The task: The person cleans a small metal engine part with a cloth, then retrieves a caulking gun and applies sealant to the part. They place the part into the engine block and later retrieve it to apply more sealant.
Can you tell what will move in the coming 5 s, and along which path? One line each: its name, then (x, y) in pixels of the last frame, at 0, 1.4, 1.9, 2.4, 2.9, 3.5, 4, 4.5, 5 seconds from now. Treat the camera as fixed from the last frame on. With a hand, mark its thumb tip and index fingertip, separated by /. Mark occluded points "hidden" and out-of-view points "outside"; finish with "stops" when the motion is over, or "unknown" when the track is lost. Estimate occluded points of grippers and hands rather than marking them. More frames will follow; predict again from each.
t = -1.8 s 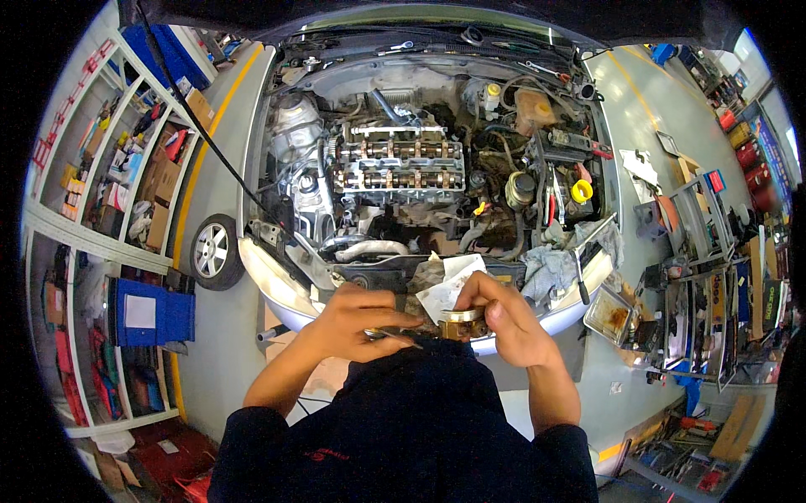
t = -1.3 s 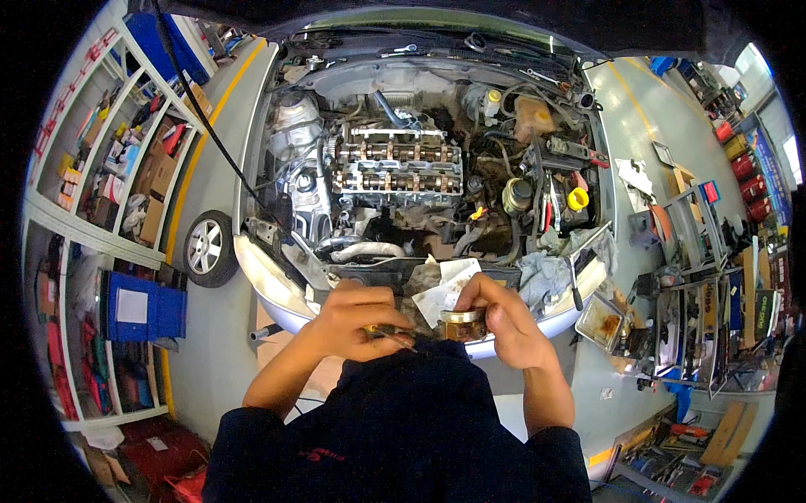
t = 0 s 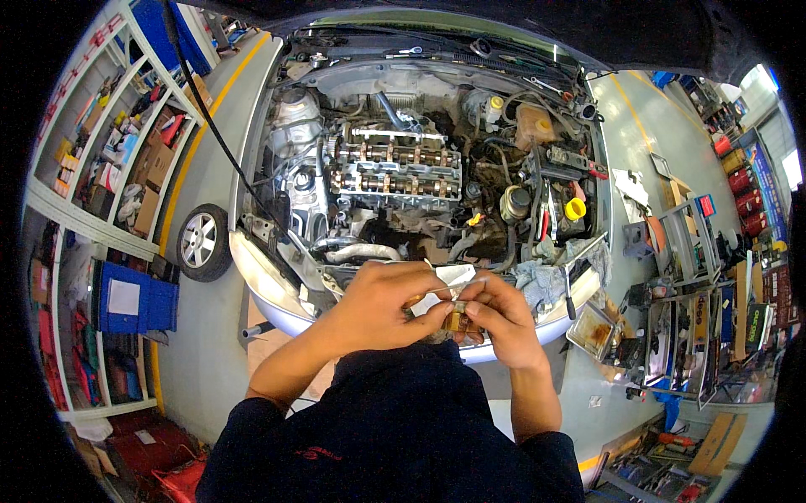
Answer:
small oil-stained metal engine part: (463, 321) (466, 319) (461, 326) (470, 327) (469, 355) (484, 363) (478, 365) (481, 369) (491, 370)
small yellow-handled screwdriver: (428, 293) (400, 283) (436, 296) (387, 301) (424, 320) (405, 353) (424, 366) (413, 344) (421, 355)
left hand: (445, 311)/(442, 294) (419, 293)/(422, 289) (447, 317)/(439, 304) (397, 316)/(401, 313) (441, 354)/(468, 337) (438, 363)/(455, 345) (446, 367)/(464, 357) (435, 347)/(436, 342) (449, 354)/(454, 345)
right hand: (467, 305)/(463, 305) (480, 299)/(465, 299) (467, 309)/(458, 307) (486, 313)/(475, 313) (487, 339)/(473, 338) (504, 349)/(491, 350) (497, 353)/(487, 352) (500, 356)/(490, 356) (513, 352)/(496, 352)

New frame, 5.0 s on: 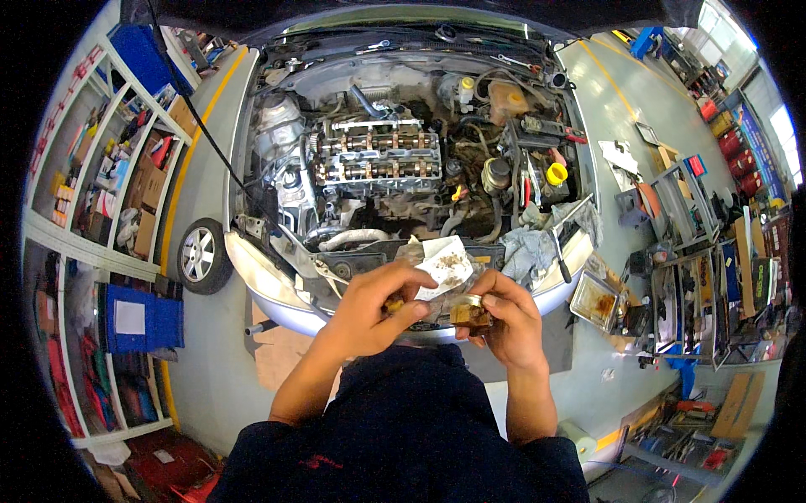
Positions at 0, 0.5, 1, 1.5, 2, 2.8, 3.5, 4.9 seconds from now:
small oil-stained metal engine part: (471, 314) (479, 304) (481, 312) (487, 311) (499, 311) (493, 307) (495, 311) (477, 309)
small yellow-handled screwdriver: (398, 303) (436, 297) (448, 303) (455, 302) (452, 301) (451, 295) (456, 301) (389, 258)
left hand: (425, 300)/(430, 291) (408, 310)/(437, 289) (407, 321)/(442, 303) (413, 320)/(449, 298) (411, 316)/(447, 298) (411, 313)/(445, 293) (418, 322)/(450, 302) (425, 277)/(417, 263)
right hand: (490, 293)/(475, 297) (463, 317)/(472, 288) (464, 324)/(476, 293) (466, 324)/(480, 293) (474, 325)/(493, 291) (468, 320)/(484, 289) (470, 322)/(486, 291) (449, 321)/(469, 290)

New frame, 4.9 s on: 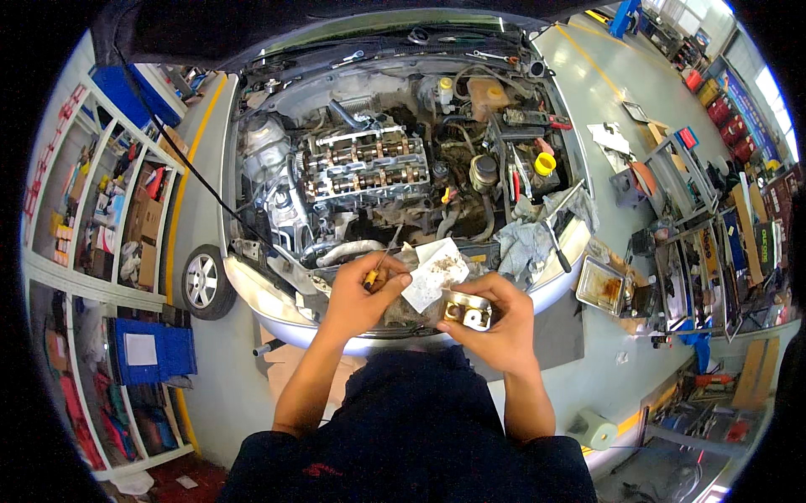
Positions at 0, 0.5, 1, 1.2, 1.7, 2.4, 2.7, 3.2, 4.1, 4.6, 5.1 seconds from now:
small oil-stained metal engine part: (467, 312) (440, 318) (441, 318) (445, 317) (446, 307) (433, 286) (452, 285) (461, 298) (456, 294) (454, 292) (459, 281)
small yellow-handled screwdriver: (377, 269) (393, 296) (407, 300) (411, 301) (417, 297) (386, 274) (382, 286) (391, 299) (391, 297) (387, 296) (393, 292)
left hand: (414, 284)/(406, 272) (417, 306)/(414, 294) (416, 306)/(414, 299) (416, 308)/(415, 302) (418, 316)/(419, 293) (423, 292)/(409, 271) (416, 287)/(414, 273) (430, 303)/(425, 286) (428, 297)/(424, 284) (424, 294)/(422, 284) (428, 294)/(428, 279)
right hand: (440, 327)/(458, 294) (422, 337)/(436, 300) (421, 340)/(434, 302) (422, 338)/(435, 300) (422, 322)/(436, 293) (445, 305)/(443, 274) (460, 287)/(455, 266) (473, 279)/(451, 275) (471, 276)/(446, 273) (466, 278)/(440, 277) (480, 263)/(449, 262)

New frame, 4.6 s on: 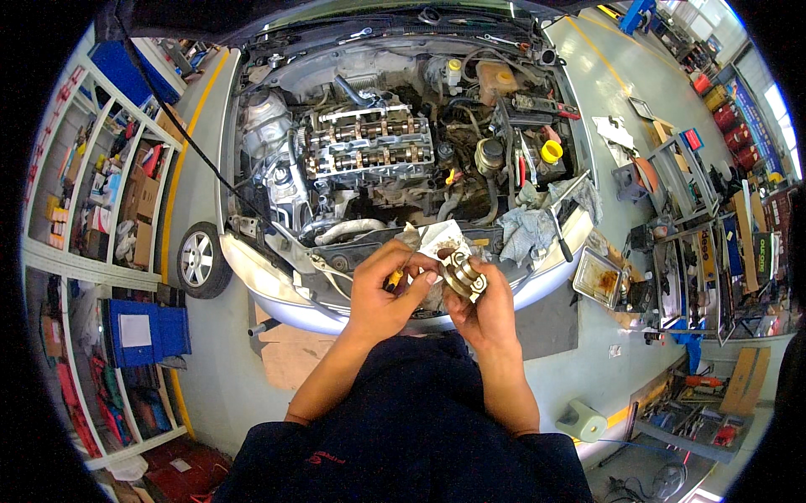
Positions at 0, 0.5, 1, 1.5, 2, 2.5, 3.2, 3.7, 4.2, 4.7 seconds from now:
small oil-stained metal engine part: (462, 275) (468, 264) (490, 251) (448, 247) stops
small yellow-handled screwdriver: (395, 278) (402, 273) (365, 260) (351, 292) (355, 277) (364, 271) (369, 283) stops
left hand: (431, 276)/(430, 265) (435, 276)/(436, 261) (390, 264)/(388, 257) (366, 297)/(364, 296) (362, 283)/(363, 287) (373, 279)/(366, 279) (377, 292)/(362, 287) (406, 292)/(397, 292) (390, 298)/(384, 294) (518, 314)/(513, 317)
right hand: (474, 261)/(447, 260) (488, 246)/(457, 244) (500, 244)/(497, 232) (444, 253)/(444, 240) (446, 253)/(445, 234) (471, 264)/(476, 245) (499, 309)/(502, 293) (520, 387)/(519, 383) (525, 420)/(523, 418) (590, 367)/(586, 366)

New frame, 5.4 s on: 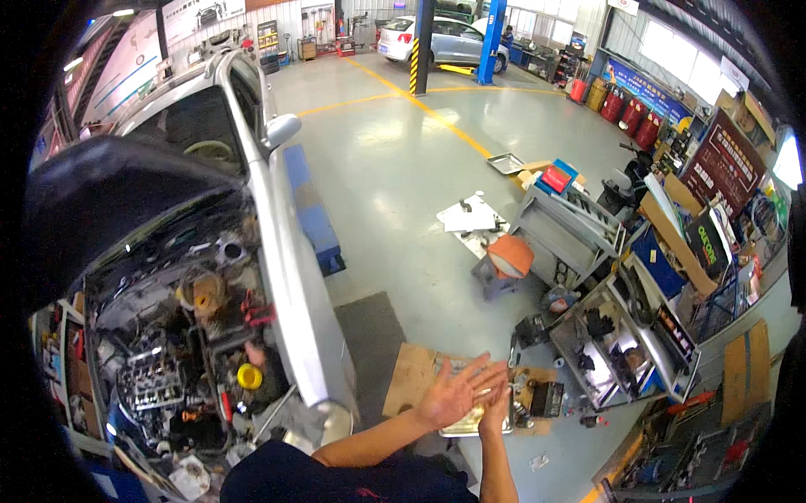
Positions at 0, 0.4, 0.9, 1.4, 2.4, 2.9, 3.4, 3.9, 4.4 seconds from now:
left hand: (442, 356)/(488, 355) (387, 202)/(424, 194) (359, 123)/(370, 128) (356, 116)/(358, 122) (328, 73)/(335, 75) (338, 63)/(339, 62) (320, 79)/(318, 83) (314, 66)/(312, 68) (319, 54)/(318, 56)
right hand: (502, 388)/(500, 376) (491, 242)/(471, 237) (376, 144)/(368, 150) (357, 94)/(354, 96) (327, 63)/(325, 62) (337, 66)/(330, 69) (341, 63)/(341, 65) (340, 66)/(340, 68) (334, 50)/(334, 52)

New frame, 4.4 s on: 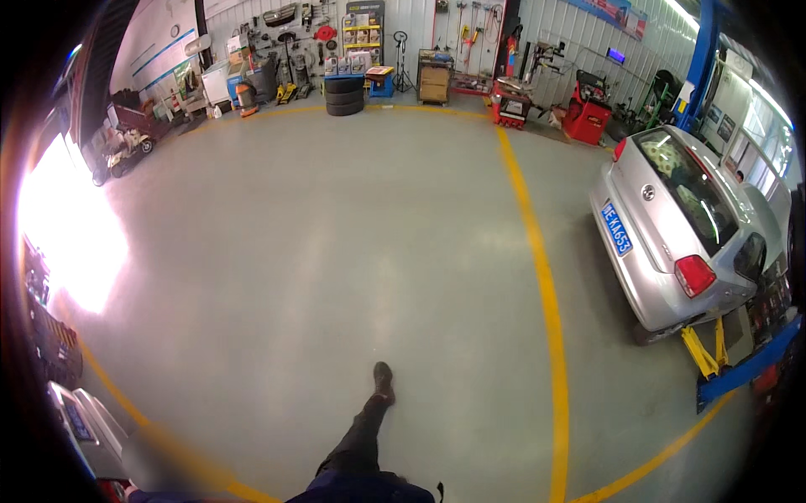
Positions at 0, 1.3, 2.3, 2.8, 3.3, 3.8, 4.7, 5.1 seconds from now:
left hand: (332, 485)/(328, 486) (482, 17)/(481, 8) unknown
right hand: (476, 366)/(474, 368) (515, 162)/(515, 168) (504, 79)/(503, 80) (490, 105)/(489, 107) (497, 80)/(497, 80) (472, 53)/(472, 54) (440, 45)/(441, 47) (441, 43)/(441, 44)

